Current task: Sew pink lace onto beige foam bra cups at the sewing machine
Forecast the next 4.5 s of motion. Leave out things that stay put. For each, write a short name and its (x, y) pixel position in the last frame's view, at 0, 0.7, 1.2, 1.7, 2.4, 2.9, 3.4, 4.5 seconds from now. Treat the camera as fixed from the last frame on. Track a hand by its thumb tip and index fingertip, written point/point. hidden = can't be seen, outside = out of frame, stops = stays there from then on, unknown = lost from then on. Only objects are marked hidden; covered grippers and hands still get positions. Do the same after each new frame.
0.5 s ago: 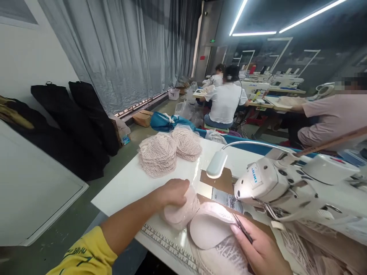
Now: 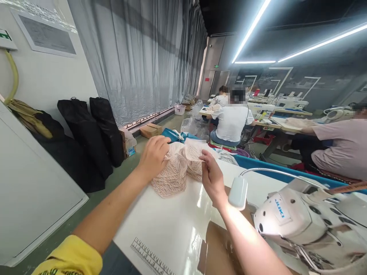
left hand: (170, 157)/(170, 156) (188, 213)/(192, 201) outside outside outside outside outside outside/(238, 268)
right hand: (204, 165)/(198, 159) outside unknown

